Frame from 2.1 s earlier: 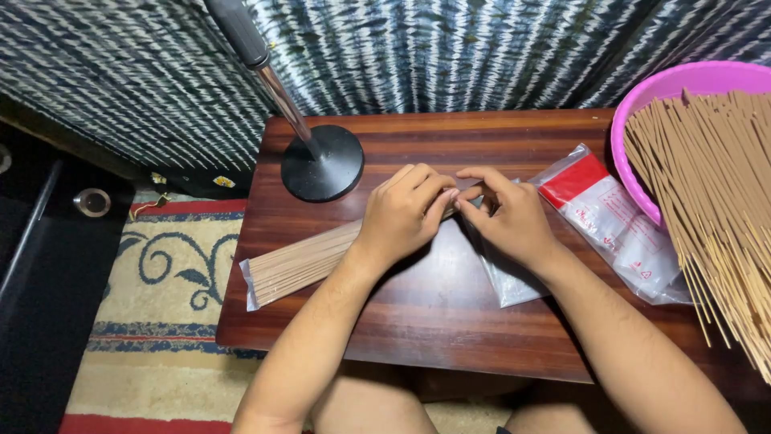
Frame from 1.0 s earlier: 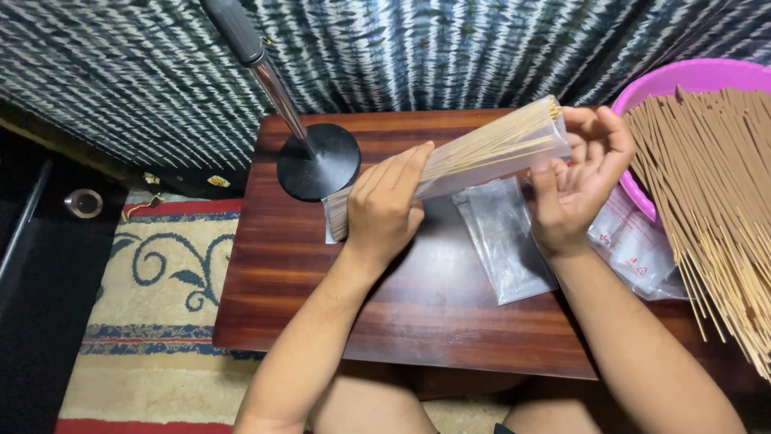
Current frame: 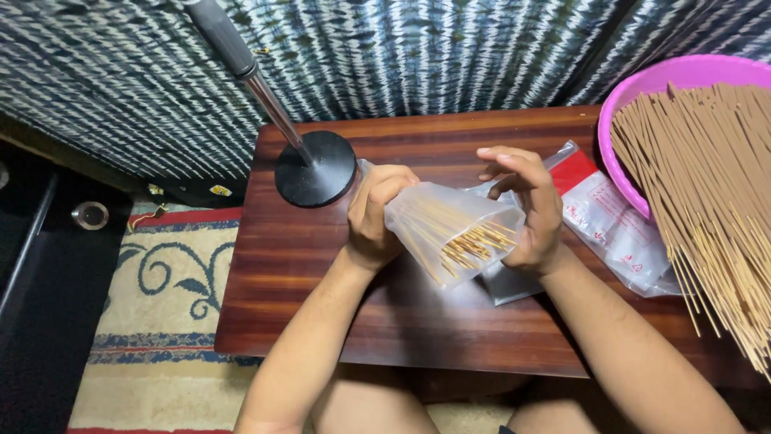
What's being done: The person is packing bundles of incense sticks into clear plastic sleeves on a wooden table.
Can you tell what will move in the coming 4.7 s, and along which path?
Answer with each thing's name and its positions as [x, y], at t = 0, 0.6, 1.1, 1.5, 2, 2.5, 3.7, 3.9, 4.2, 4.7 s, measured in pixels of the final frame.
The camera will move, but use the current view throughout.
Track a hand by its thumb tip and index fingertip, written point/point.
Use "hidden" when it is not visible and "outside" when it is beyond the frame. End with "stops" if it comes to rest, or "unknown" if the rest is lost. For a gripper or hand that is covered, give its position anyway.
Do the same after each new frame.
clear plastic sleeve of incense sticks: [416, 215] [447, 229] [452, 231] [451, 232] [449, 232] [468, 213] [511, 156] [513, 149] [488, 159] [464, 188]
left hand: [423, 193]/[416, 182] [451, 204]/[442, 199] [459, 213]/[451, 200] [455, 207]/[453, 199] [464, 217]/[456, 202] [427, 203]/[447, 176] [446, 201]/[434, 148] [469, 212]/[447, 176] [464, 211]/[456, 192] [460, 219]/[447, 204]
right hand: [479, 207]/[498, 154] [471, 306]/[512, 210] [478, 248]/[480, 207] [463, 248]/[460, 215] [446, 269]/[451, 224] [530, 224]/[476, 227] [493, 168]/[520, 134] [509, 151]/[529, 124] [483, 163]/[495, 138] [480, 171]/[482, 137]

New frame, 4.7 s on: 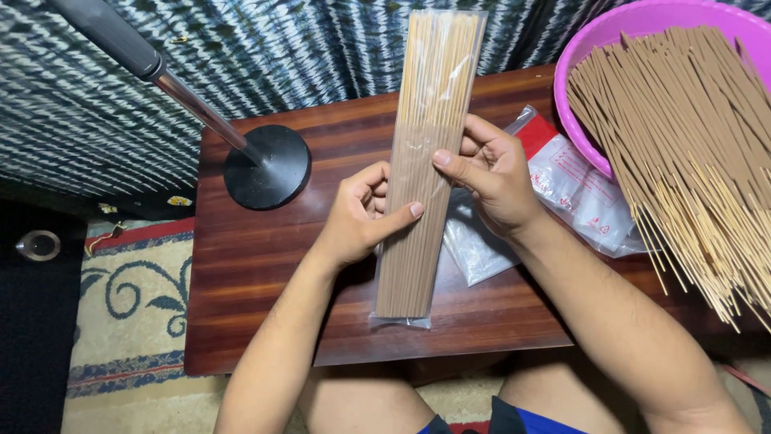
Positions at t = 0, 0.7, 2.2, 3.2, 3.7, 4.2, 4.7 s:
clear plastic sleeve of incense sticks: [424, 172] [417, 200] [404, 246] stops
left hand: [423, 206]/[409, 191] [407, 203]/[406, 186] [421, 204]/[420, 181] stops
right hand: [436, 152]/[436, 115] [446, 145]/[450, 119] [559, 110]/[625, 56] [563, 106]/[635, 49] [579, 106]/[603, 121] [579, 109]/[595, 128] [614, 129]/[603, 119]

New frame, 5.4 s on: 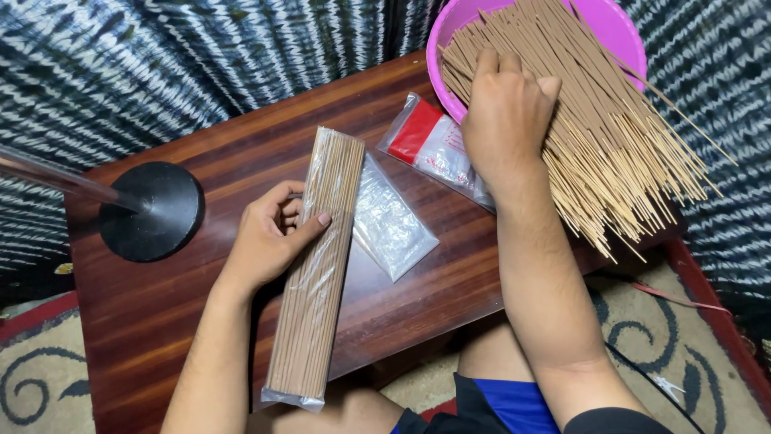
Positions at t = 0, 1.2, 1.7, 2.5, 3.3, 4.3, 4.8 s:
clear plastic sleeve of incense sticks: [317, 265] [315, 305] [318, 311] [316, 322] [312, 319] stops
single brown incense stick: hidden [410, 86] [373, 105] [366, 109] [352, 123] [347, 155] [333, 158]
left hand: [326, 221]/[321, 198] [323, 259]/[320, 227] [325, 202]/[313, 172] [325, 203]/[327, 195] [316, 192]/[318, 193] [316, 198]/[319, 189] [319, 198]/[319, 187]
right hand: [490, 101]/[490, 59] [357, 114]/[352, 127] [353, 121]/[348, 125] [353, 138]/[336, 118] [347, 167]/[335, 165] [353, 164]/[344, 164] [339, 175]/[331, 177]

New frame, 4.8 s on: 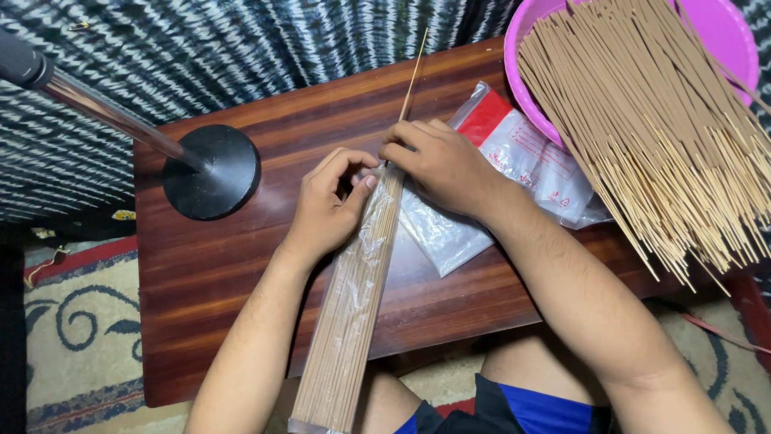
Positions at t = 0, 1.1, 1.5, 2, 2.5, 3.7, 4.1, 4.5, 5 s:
single brown incense stick: [395, 139] [396, 148] [398, 148] [396, 157] [386, 179] [360, 251] hidden hidden hidden
left hand: [376, 177]/[378, 166] [381, 192]/[371, 178] [383, 198]/[373, 182] [380, 196]/[374, 181] [377, 189]/[373, 173] [368, 175]/[359, 162] stops
right hand: [398, 156]/[390, 158] [414, 117]/[439, 41] [414, 121]/[450, 31] [407, 131]/[446, 32] [395, 144]/[426, 48] [380, 156]/[375, 102] [374, 173]/[364, 117] [377, 176]/[365, 124] [377, 178]/[360, 129]

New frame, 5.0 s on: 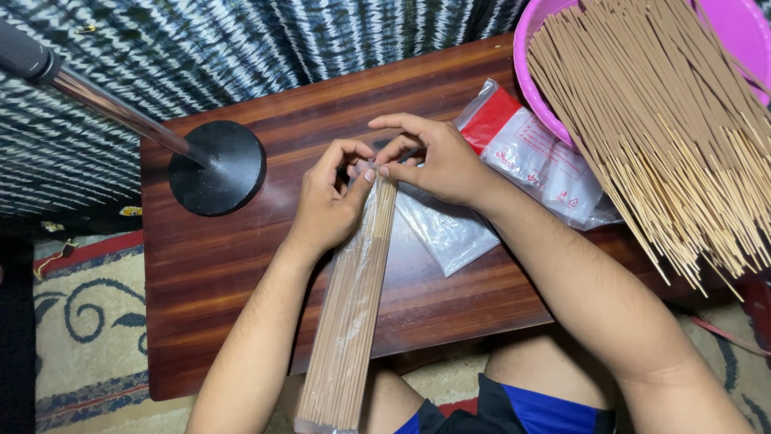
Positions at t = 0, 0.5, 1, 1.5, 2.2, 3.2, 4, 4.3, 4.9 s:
left hand: [374, 173]/[372, 157] [376, 174]/[373, 159] [374, 168]/[383, 158] [382, 177]/[372, 183] stops
right hand: [385, 175]/[369, 124] [384, 176]/[367, 128] [386, 173]/[370, 129] [391, 171]/[373, 126] [512, 87]/[569, 28] [520, 89]/[589, 19] [596, 97]/[602, 26] [591, 101]/[606, 23] [599, 86]/[620, 11]

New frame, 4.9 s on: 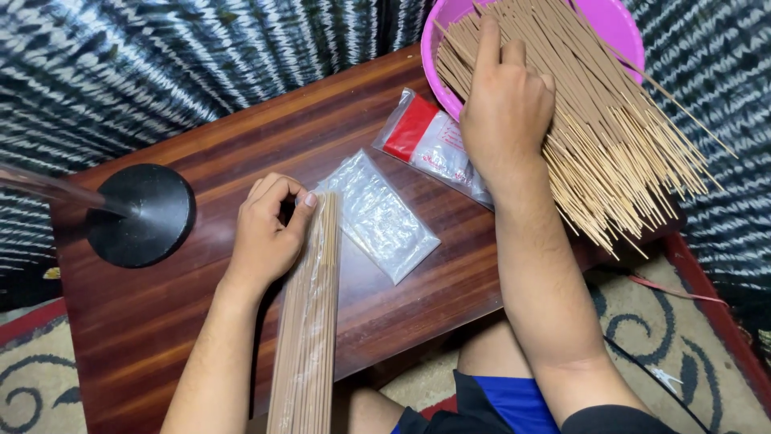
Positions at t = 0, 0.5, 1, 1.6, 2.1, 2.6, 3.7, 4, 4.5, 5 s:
single brown incense stick: hidden [429, 103] [395, 128] [383, 86] [358, 99] [336, 113] [320, 133] [336, 113] stops
left hand: [310, 201]/[304, 205] [308, 202]/[303, 205] [304, 199]/[304, 197] [301, 199]/[303, 197] [298, 200]/[300, 195] [302, 194]/[305, 193] [316, 212]/[319, 206] [323, 218]/[325, 210] stops
right hand: [497, 84]/[498, 17] [399, 88]/[386, 64] [335, 148]/[319, 135] [349, 119]/[340, 108] [347, 139]/[336, 129] [322, 171]/[317, 171] [318, 153]/[324, 75] [339, 132]/[364, 50] [336, 126]/[345, 68] [336, 127]/[332, 80]

